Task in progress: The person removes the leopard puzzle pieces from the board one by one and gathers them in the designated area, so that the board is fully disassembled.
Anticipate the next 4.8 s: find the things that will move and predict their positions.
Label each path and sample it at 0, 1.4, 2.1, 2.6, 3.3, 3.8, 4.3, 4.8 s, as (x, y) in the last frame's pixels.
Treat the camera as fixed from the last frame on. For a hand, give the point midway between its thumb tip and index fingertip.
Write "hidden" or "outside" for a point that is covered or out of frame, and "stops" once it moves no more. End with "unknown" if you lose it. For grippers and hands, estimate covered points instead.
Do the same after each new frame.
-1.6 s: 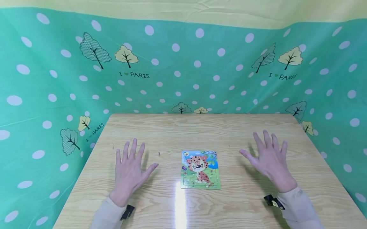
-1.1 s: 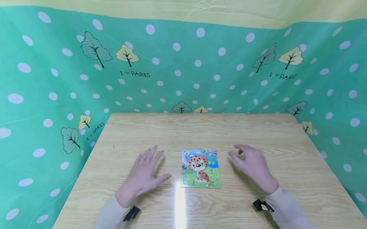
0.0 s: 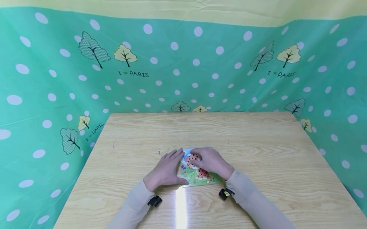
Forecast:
leopard puzzle corner piece with sun and ear: (188, 155) (188, 155) (189, 152) (199, 148) (218, 144) (231, 140) (235, 140) (235, 140)
right hand: (188, 157) (186, 157) (190, 149) (200, 145) (221, 139) (234, 135) stops

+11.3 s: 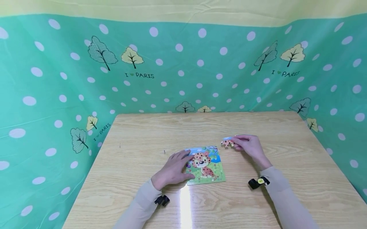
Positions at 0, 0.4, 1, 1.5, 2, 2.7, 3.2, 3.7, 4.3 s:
leopard puzzle piece with spotted forehead: (228, 142) (236, 138) (252, 135) stops
right hand: (232, 139) (242, 136) (258, 134) (258, 135) (256, 136) (230, 142) (214, 151) (209, 157) (209, 157)

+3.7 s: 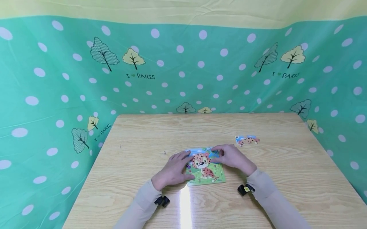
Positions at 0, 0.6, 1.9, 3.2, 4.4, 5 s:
blue puzzle corner piece with branch: (212, 154) (213, 154) (213, 154) (214, 151) (241, 142) (257, 139)
right hand: (209, 157) (209, 158) (210, 157) (216, 149) (243, 138) (260, 135)

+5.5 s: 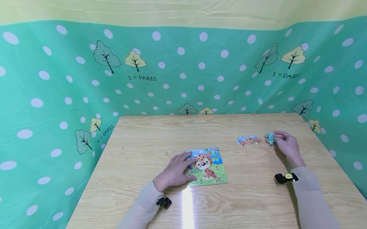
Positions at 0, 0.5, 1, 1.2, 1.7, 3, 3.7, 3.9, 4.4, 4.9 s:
right hand: (275, 134) (272, 136) (268, 137) (261, 137) (237, 142) (197, 166) stops

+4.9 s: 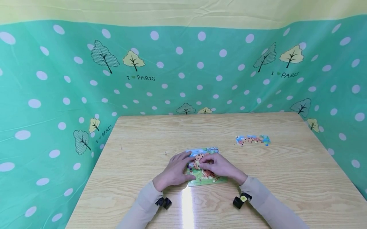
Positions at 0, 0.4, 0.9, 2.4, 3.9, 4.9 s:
leopard puzzle piece with cheek and purple bug: (194, 164) (196, 163) (201, 159) (231, 153) (244, 149) (242, 150)
right hand: (198, 167) (200, 165) (204, 160) (235, 152) (248, 147) (244, 150)

